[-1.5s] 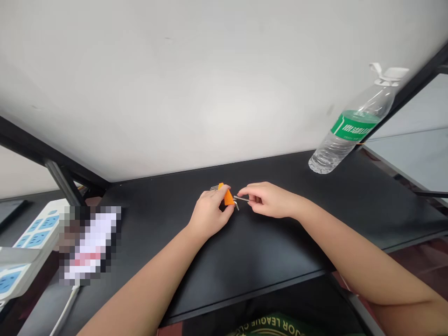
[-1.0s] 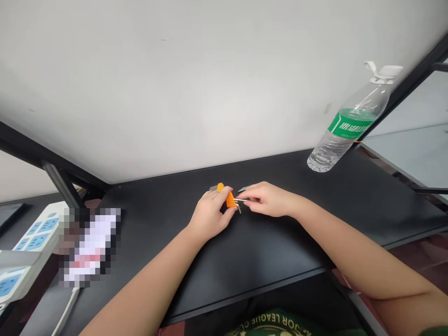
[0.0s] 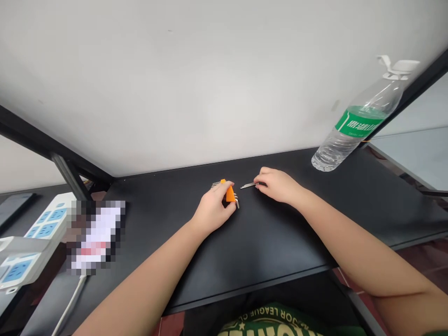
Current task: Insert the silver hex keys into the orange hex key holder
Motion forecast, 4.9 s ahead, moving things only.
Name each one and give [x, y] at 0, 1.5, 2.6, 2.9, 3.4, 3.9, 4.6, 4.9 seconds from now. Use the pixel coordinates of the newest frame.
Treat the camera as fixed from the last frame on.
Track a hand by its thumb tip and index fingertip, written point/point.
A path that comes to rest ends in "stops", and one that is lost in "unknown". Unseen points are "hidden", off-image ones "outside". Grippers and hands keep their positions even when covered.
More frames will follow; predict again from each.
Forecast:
silver hex key: [249, 186] [242, 192] [240, 193] hidden hidden hidden hidden hidden
silver hex key: hidden hidden hidden hidden [248, 184] [252, 192] [243, 192] [243, 192]
right hand: [259, 185]/[257, 187] [248, 194]/[239, 196] [243, 193]/[241, 196] [248, 188]/[245, 191] [257, 186]/[256, 189] [261, 195]/[262, 197] [253, 193]/[254, 199] [253, 193]/[254, 199]

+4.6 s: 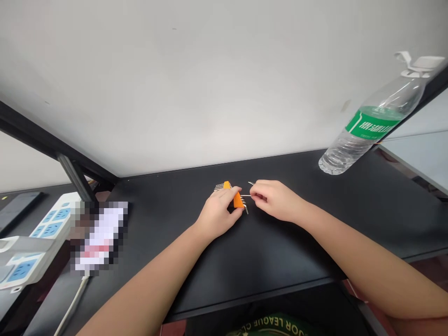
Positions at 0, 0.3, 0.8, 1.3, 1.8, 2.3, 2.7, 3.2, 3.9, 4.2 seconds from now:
silver hex key: hidden hidden hidden hidden [255, 185] [254, 186] [254, 196] [255, 186] [249, 198] [250, 197]
left hand: [237, 207]/[241, 191] [237, 206]/[241, 190] [241, 209]/[245, 195] [246, 210]/[249, 199] [244, 209]/[245, 194] [245, 210]/[246, 194] [245, 210]/[247, 194] [241, 206]/[243, 190] stops
right hand: [258, 197]/[259, 203] [258, 197]/[259, 203] [254, 199]/[253, 208] [246, 201]/[252, 203] [260, 187]/[261, 190] [263, 190]/[262, 193] [264, 194]/[263, 197] [262, 195]/[264, 195] [259, 203]/[264, 206] [258, 201]/[264, 204]

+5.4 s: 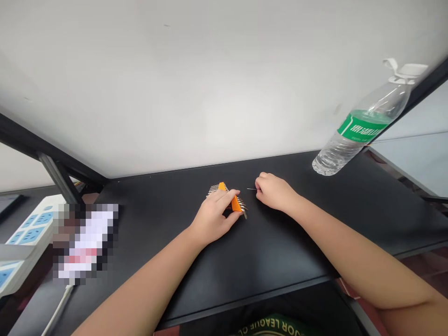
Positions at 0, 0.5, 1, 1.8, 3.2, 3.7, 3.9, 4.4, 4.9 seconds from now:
orange hex key holder: [233, 200] [234, 200] [235, 201] [239, 209] [223, 189] [224, 194] [225, 196] [231, 196] [232, 195]
small silver hex key: [251, 189] [243, 196] [244, 196] [242, 202] hidden hidden hidden hidden hidden
left hand: [238, 209]/[241, 193] [236, 209]/[238, 192] [238, 209]/[239, 193] [244, 219]/[247, 205] [224, 197]/[223, 183] [228, 200]/[224, 190] [230, 203]/[222, 191] [233, 203]/[228, 191] [237, 204]/[227, 193]
right hand: [261, 191]/[261, 193] [256, 199]/[255, 203] [256, 197]/[254, 203] [240, 207]/[247, 209] [259, 183]/[261, 186] [257, 188]/[260, 181] [253, 185]/[255, 177] [238, 204]/[234, 198] [244, 200]/[241, 199]

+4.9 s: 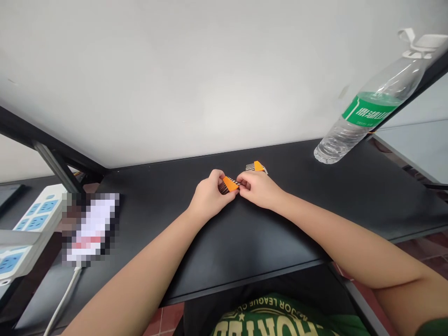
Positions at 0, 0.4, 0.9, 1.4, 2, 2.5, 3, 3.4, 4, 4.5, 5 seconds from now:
orange hex key holder: [230, 184] [229, 185] [230, 187] [233, 190] [235, 192] [237, 193] [232, 188] [226, 184] stops
bunch of long silver hex keys: [237, 185] [237, 186] [239, 188] [243, 190] [245, 192] [246, 195] [242, 186] [240, 176] [246, 186] [247, 184] [242, 188]
left hand: [235, 192]/[225, 181] [236, 192]/[225, 183] [236, 195]/[226, 185] [238, 199]/[229, 185] [240, 202]/[232, 187] [241, 203]/[233, 187] [237, 198]/[228, 184] [231, 192]/[221, 181] stops
right hand: [242, 188]/[239, 187] [242, 186]/[240, 188] [242, 191]/[238, 188] [245, 193]/[242, 192] [246, 195]/[248, 192] [245, 193]/[250, 193] [242, 185]/[248, 190] [246, 168]/[250, 175] [249, 176]/[255, 183] [256, 183]/[248, 174] [254, 187]/[251, 184]

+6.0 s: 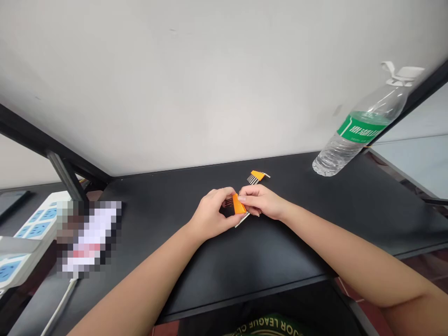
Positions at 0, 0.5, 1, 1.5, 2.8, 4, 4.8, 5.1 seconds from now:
orange hex key holder: [238, 205] [227, 198] [227, 197] [229, 197] [230, 197] [229, 196] [229, 197] [233, 200]
bunch of long silver hex keys: [242, 219] [242, 219] [242, 219] [242, 219] [244, 214] [244, 201] stops
bunch of small silver hex keys: [242, 199] [245, 187] [246, 200] [247, 201] [246, 206] hidden hidden hidden
left hand: [240, 213]/[235, 199] [231, 206]/[225, 194] [232, 204]/[224, 192] [233, 205]/[225, 193] [234, 206]/[226, 193] [233, 204]/[227, 191] [234, 205]/[227, 192] [237, 208]/[230, 195]
right hand: [237, 198]/[245, 206] [247, 180]/[256, 190] [249, 190]/[258, 199] [253, 193]/[262, 202] [254, 212]/[251, 205] [257, 198]/[255, 202] [256, 196]/[254, 201] [253, 200]/[247, 205]

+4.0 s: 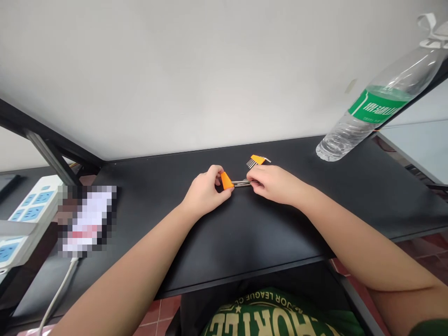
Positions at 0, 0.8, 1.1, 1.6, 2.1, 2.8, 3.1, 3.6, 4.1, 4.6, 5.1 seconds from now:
left hand: [231, 189]/[224, 176] [232, 190]/[224, 177] [234, 193]/[227, 179] [231, 193]/[235, 179] [229, 187]/[230, 173] stops
right hand: [255, 183]/[253, 187] [254, 180]/[252, 186] [251, 185]/[244, 190] [242, 193]/[238, 186] [255, 184]/[255, 187] [252, 180]/[247, 184] [253, 178]/[248, 182] [249, 182]/[240, 186] [252, 180]/[250, 183] [258, 188]/[259, 190] [251, 181]/[248, 185]

